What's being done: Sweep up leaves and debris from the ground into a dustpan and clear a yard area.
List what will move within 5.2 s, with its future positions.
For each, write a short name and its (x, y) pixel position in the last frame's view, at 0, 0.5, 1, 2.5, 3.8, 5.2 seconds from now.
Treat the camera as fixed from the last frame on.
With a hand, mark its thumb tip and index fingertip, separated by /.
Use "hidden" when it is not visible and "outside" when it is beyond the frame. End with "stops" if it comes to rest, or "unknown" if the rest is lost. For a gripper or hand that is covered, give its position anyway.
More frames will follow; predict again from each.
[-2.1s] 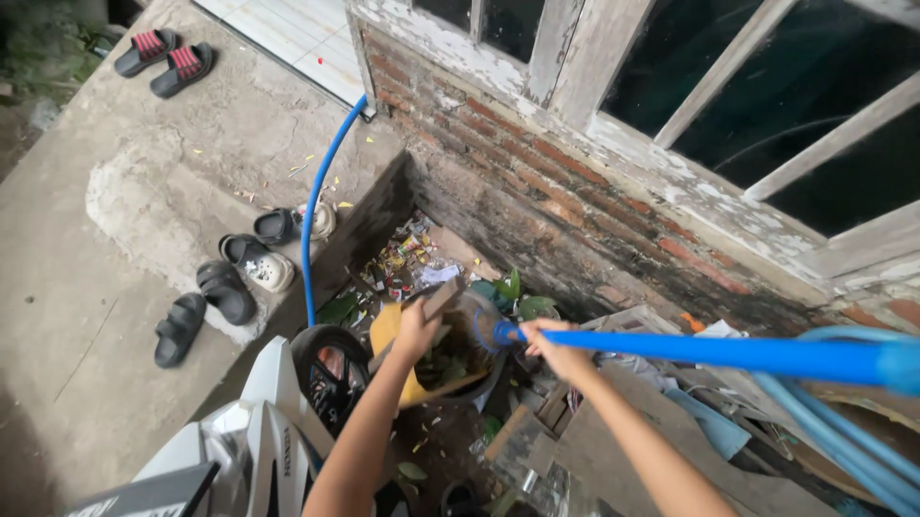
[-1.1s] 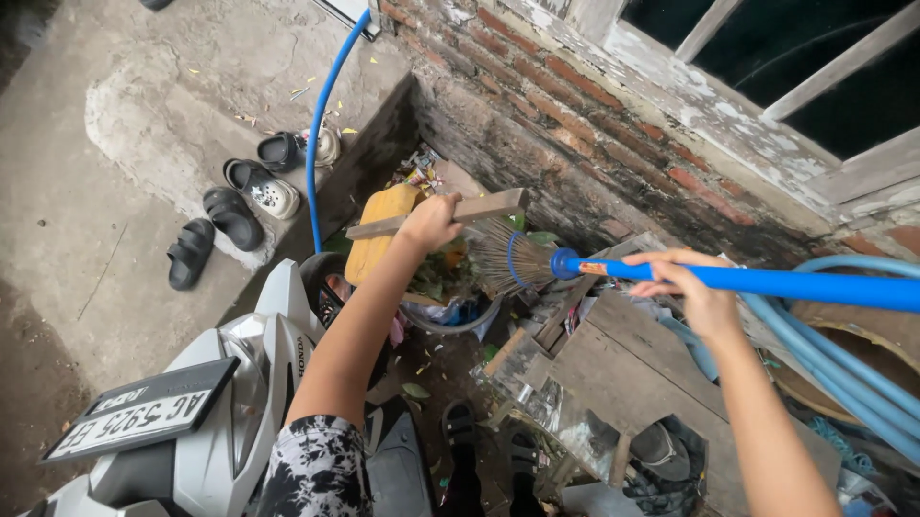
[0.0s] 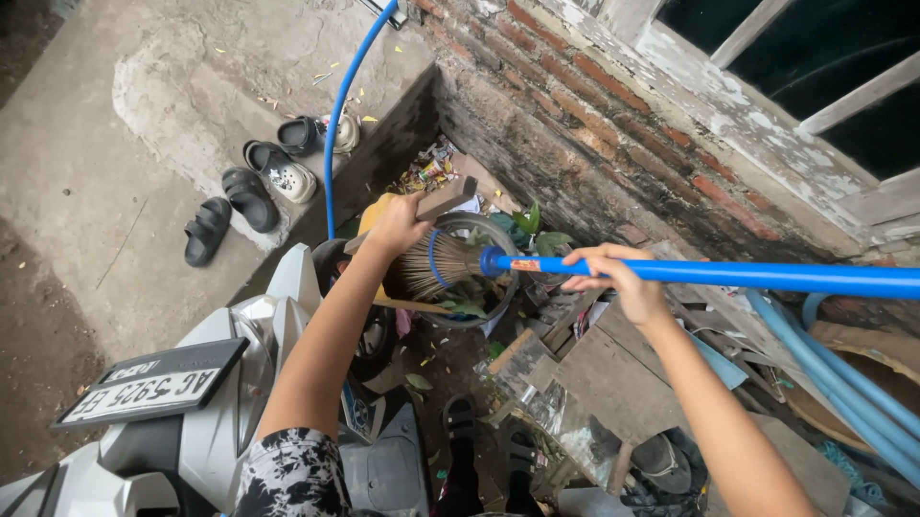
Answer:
yellow dustpan with wooden handle: (388, 251) (378, 251) (398, 251) outside outside outside
broom with blue handle: (611, 269) (639, 280) (691, 270) outside outside outside
left hand: (429, 220)/(426, 201) (400, 212)/(395, 185) (372, 150)/(367, 146) outside outside unknown
right hand: (603, 259)/(584, 264) (594, 268)/(586, 277) (666, 252)/(656, 267) outside outside outside

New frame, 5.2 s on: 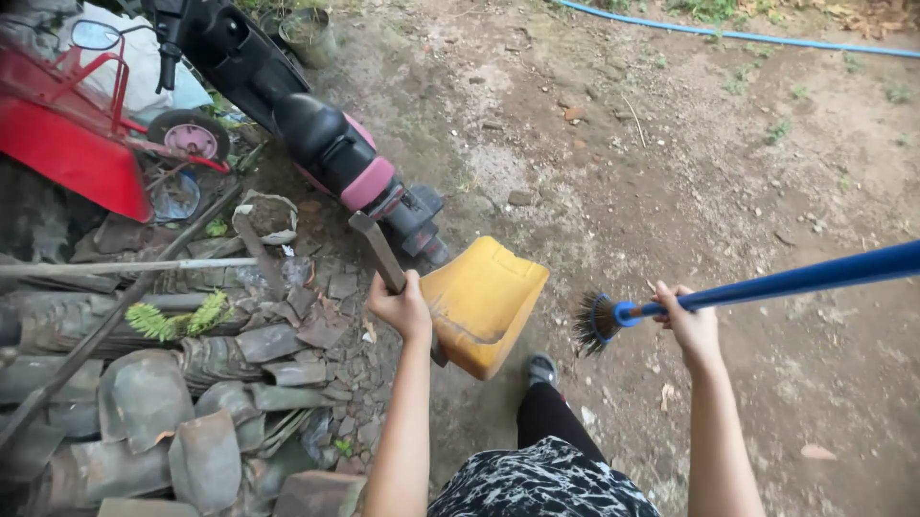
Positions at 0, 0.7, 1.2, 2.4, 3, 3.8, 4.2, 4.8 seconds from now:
yellow dustpan with wooden handle: (479, 304) (486, 93) (435, 5) outside outside outside outside outside
broom with blue handle: (690, 302) (622, 88) (558, 15) outside outside outside outside outside
left hand: (408, 273)/(406, 281) (423, 82)/(422, 89) outside outside outside outside outside outside
right hand: (660, 285)/(655, 300) (595, 85)/(596, 105) (539, 10)/(541, 28) outside outside outside outside outside

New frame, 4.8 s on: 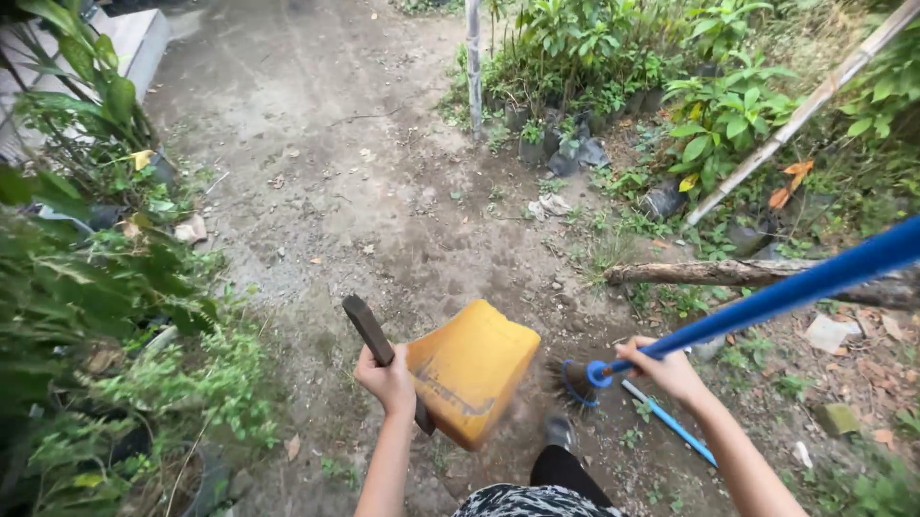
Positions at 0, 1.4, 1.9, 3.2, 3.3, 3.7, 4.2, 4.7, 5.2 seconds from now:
yellow dustpan with wooden handle: (469, 369) (396, 102) (351, 57) outside outside outside outside outside outside
broom with blue handle: (658, 349) (487, 73) (428, 38) outside outside outside outside outside outside
left hand: (400, 345)/(396, 355) (356, 99)/(355, 102) (312, 50)/(312, 53) outside outside outside outside outside outside
right hand: (620, 350)/(627, 366) (472, 80)/(477, 88) (414, 44)/(419, 51) outside outside outside outside outside outside

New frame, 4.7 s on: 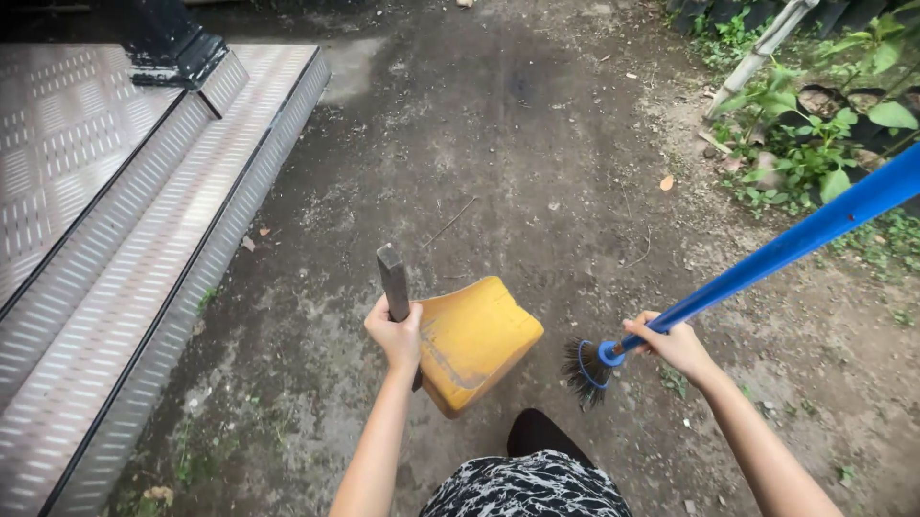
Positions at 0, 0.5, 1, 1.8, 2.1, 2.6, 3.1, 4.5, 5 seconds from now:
yellow dustpan with wooden handle: (471, 342) (477, 176) (474, 96) outside outside outside outside outside outside
broom with blue handle: (661, 325) (616, 165) (585, 67) outside outside outside outside outside outside
left hand: (413, 303)/(406, 312) (428, 156)/(424, 162) (431, 75)/(429, 79) outside outside outside outside outside outside
right hand: (627, 323)/(631, 337) (589, 170)/(592, 185) (564, 70)/(569, 84) outside/(535, 1) outside outside outside outside outside

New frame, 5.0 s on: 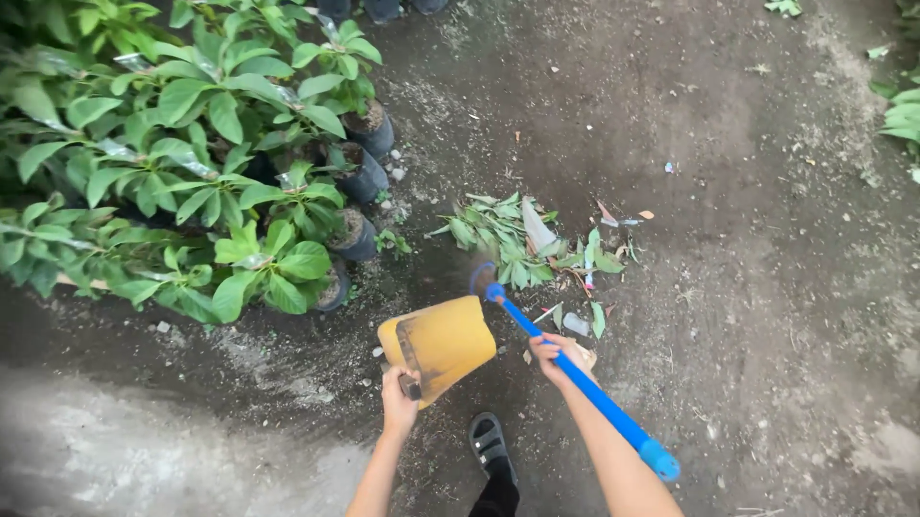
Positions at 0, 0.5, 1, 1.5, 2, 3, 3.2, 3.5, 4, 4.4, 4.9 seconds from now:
yellow dustpan with wooden handle: (437, 346) (445, 332) (463, 317) (493, 273) (501, 261) (496, 273) (501, 267) (506, 265) (510, 260) (509, 258) (519, 261)
broom with blue handle: (553, 352) (564, 329) (579, 314) (699, 320) (653, 359) (583, 248) (628, 275) (678, 262) (646, 310) (723, 319) (696, 323)
pile of green leaves and debris: (510, 240) (544, 230) (552, 236) (566, 219) (551, 218) (520, 236) (527, 236) (521, 248) (504, 253) (505, 260) (506, 262)
translucent white plastic cup: (536, 227) (536, 227) (536, 227) (536, 227) (536, 227) (536, 227) (536, 227) (536, 227) (586, 246) (570, 263) (570, 263)
left hand: (416, 377)/(408, 373) (425, 343)/(419, 338) (440, 336)/(431, 335) (471, 288)/(462, 282) (497, 275)/(485, 270) (460, 289)/(451, 292) (469, 276)/(457, 282) (475, 246)/(467, 260) (492, 237)/(484, 249) (528, 226)/(501, 241) (526, 261)/(509, 262)
right hand: (545, 331)/(540, 335) (562, 317)/(555, 315) (568, 289)/(563, 294) (690, 312)/(682, 292) (643, 354)/(639, 341) (579, 251)/(570, 232) (617, 271)/(604, 254) (675, 270)/(667, 242) (652, 315)/(633, 298) (727, 333)/(721, 301) (686, 310)/(680, 301)

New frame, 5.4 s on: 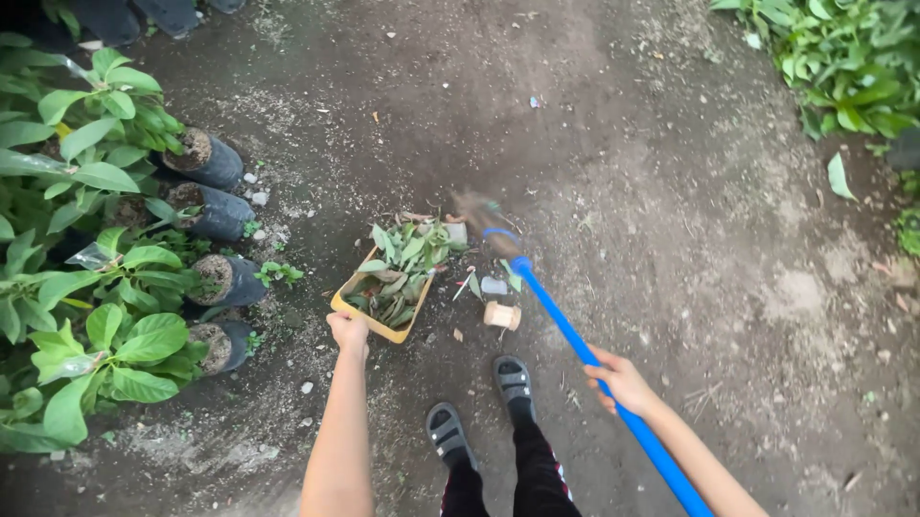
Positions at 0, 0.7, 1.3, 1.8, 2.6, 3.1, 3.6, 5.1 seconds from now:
yellow dustpan with wooden handle: (382, 292) (379, 351) (370, 381) (386, 392) (390, 398) (375, 388) (344, 367) (340, 349)
broom with blue handle: (592, 365) (576, 409) (589, 421) (607, 383) (568, 438) (546, 338) (517, 341) (504, 295)
pile of green leaves and debris: (402, 266) (411, 332) (406, 359) (411, 364) (396, 379) (385, 360) (354, 340) (355, 321)
tan spool-shaped piece: (502, 314) (471, 351) outside outside (410, 370) (403, 305) (402, 287) (394, 260)
small clear plastic cup: (494, 284) (494, 284) (494, 284) (476, 268) (420, 308) stops
left hand: (358, 313)/(345, 309) (335, 370)/(321, 360) (322, 389)/(303, 392) (335, 396)/(318, 397) (329, 412)/(327, 418) (304, 408)/(308, 419) (321, 400)/(319, 407) (311, 384)/(300, 379)
right hand: (586, 371)/(582, 343) (571, 396)/(573, 411) (574, 399)/(576, 410) (595, 378)/(589, 371) (577, 462)/(557, 423) (544, 353)/(529, 318) (514, 343)/(508, 331) (493, 298)/(488, 288)

